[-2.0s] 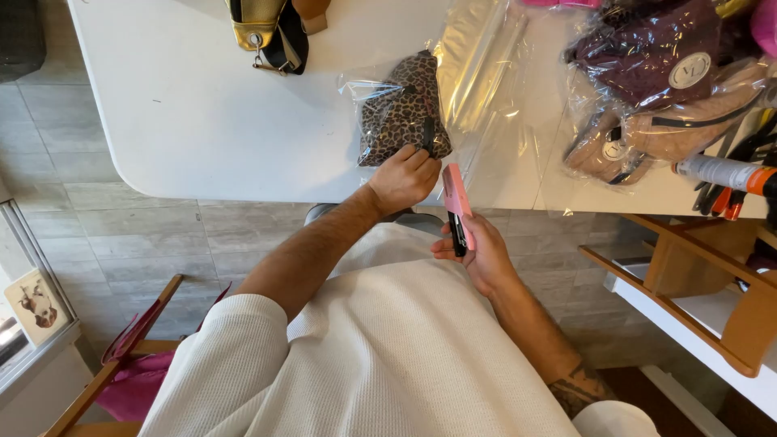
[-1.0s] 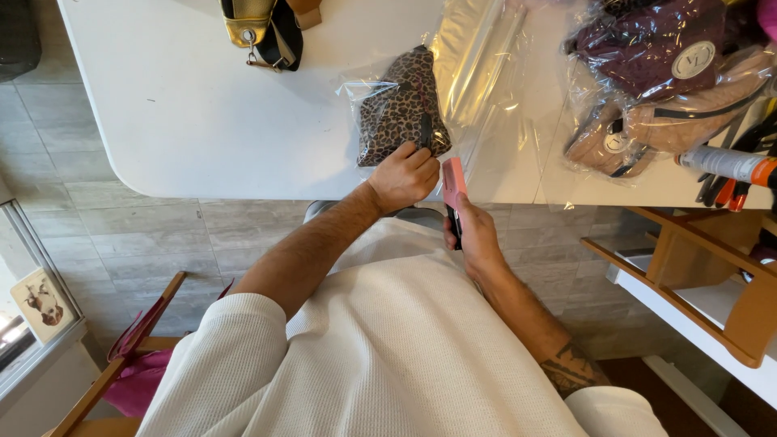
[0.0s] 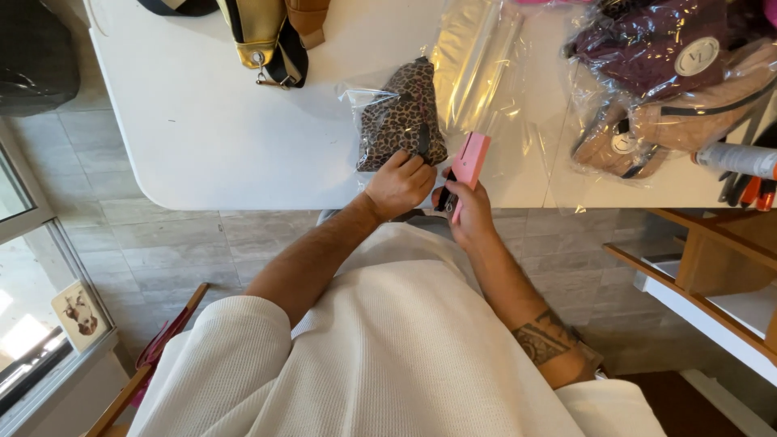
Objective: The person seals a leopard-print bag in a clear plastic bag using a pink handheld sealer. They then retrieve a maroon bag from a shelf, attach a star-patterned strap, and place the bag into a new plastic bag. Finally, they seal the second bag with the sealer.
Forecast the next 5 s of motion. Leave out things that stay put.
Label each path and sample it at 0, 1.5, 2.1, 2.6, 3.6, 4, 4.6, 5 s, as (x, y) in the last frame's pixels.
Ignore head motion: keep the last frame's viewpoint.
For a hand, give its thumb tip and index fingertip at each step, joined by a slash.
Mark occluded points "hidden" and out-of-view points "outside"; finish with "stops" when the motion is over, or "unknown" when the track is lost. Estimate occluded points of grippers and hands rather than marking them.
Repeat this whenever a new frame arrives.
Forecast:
leopard-print pouch in clear plastic: (401, 118) (421, 123) (422, 127) (423, 127) (420, 127) (419, 126) (420, 127) (413, 131)
pink handheld sealer: (466, 174) (495, 161) (438, 223) (431, 226) (424, 218) (424, 216) (427, 218) (516, 195)
left hand: (437, 169)/(431, 175) (408, 197)/(388, 188) (413, 204)/(395, 198) (412, 203)/(395, 197) (406, 201)/(392, 198) (406, 202)/(392, 199) (405, 200)/(392, 198) (394, 197)/(371, 185)
right hand: (448, 180)/(446, 170) (477, 175)/(488, 162) (435, 250)/(437, 239) (430, 247)/(432, 246) (425, 239)/(432, 233) (425, 236)/(433, 229) (425, 238)/(435, 232) (504, 206)/(526, 201)

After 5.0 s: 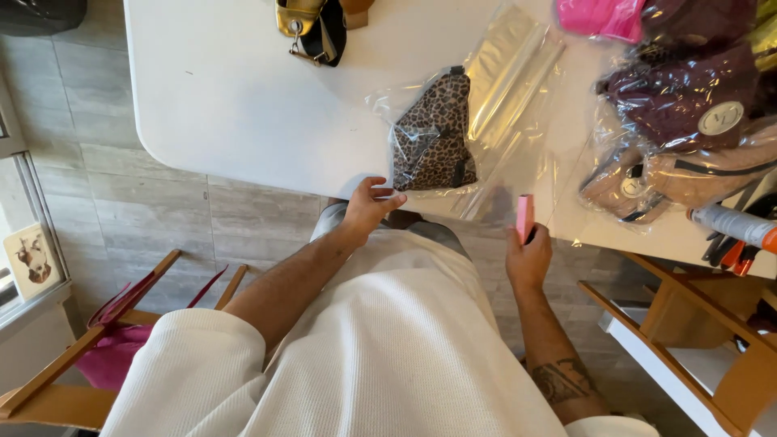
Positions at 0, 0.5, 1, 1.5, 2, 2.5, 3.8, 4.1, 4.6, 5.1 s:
leopard-print pouch in clear plastic: (433, 136) (426, 134) (497, 179) (582, 150) (736, 36) stops
pink handheld sealer: (524, 218) (542, 207) stops
empty clear plastic bag: hidden hidden hidden hidden hidden (476, 95) (374, 128) (368, 136) (431, 117) (431, 104)
left hand: (405, 198)/(382, 181) (431, 155)/(388, 139) (498, 218)/(510, 179) (614, 298)/(618, 291) (462, 144)/(457, 101) (449, 80)/(450, 66) (331, 128)/(302, 101) (349, 159)/(304, 131) (400, 138)/(370, 91) (465, 159)/(468, 109)
right hand: (509, 227)/(531, 226) (510, 195)/(533, 184) (540, 180)/(547, 172) (663, 170)/(640, 150) (602, 168)/(594, 165) (508, 247)/(510, 239) (458, 215)/(474, 190) (457, 181)/(478, 152) (501, 220)/(521, 200) (515, 253)/(533, 239)

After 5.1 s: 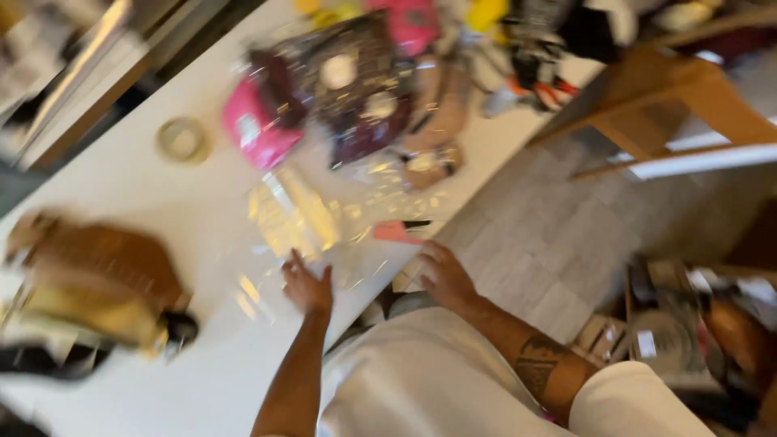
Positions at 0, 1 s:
left hand: (329, 270)/(293, 251) (509, 209)/(508, 181)
right hand: (421, 277)/(419, 256) (656, 240)/(651, 234)

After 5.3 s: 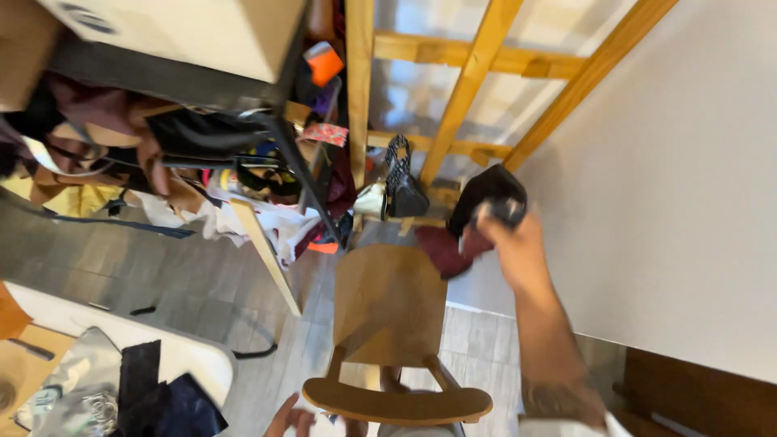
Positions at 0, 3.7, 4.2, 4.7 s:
bunch of gold and dark bags with patterned straps: (392, 192) outside outside outside

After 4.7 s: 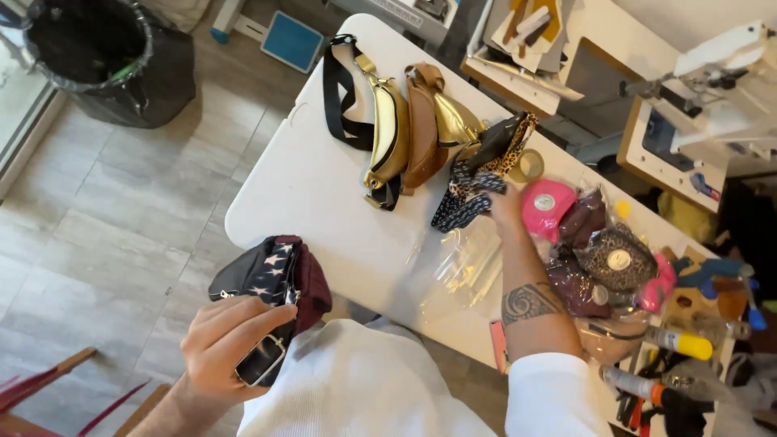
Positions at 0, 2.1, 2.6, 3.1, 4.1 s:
maroon bag with star-patterned strap: (308, 289) (566, 368) (519, 392) (504, 398) (503, 268)
black bag with star-patterned strap: (253, 277) hidden (392, 119) (393, 129) (393, 129)
right hand: (484, 194)/(493, 181) outside/(662, 401) outside (582, 435)/(573, 426) (490, 336)/(476, 314)

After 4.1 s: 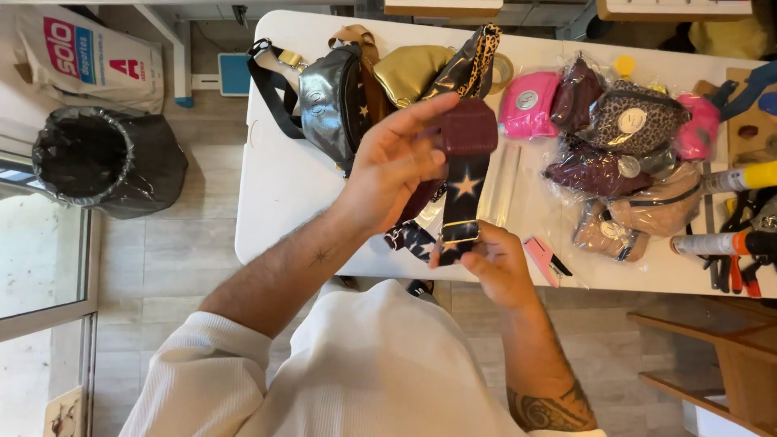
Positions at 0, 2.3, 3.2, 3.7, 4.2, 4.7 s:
maroon bag with star-patterned strap: (435, 182) (413, 168) (412, 175) (412, 186) (393, 186) (380, 201)
right hand: (456, 253)/(443, 238) (394, 190)/(392, 185) (397, 202)/(396, 195) (408, 226)/(403, 222) (420, 229)/(416, 231) (447, 200)/(444, 192)

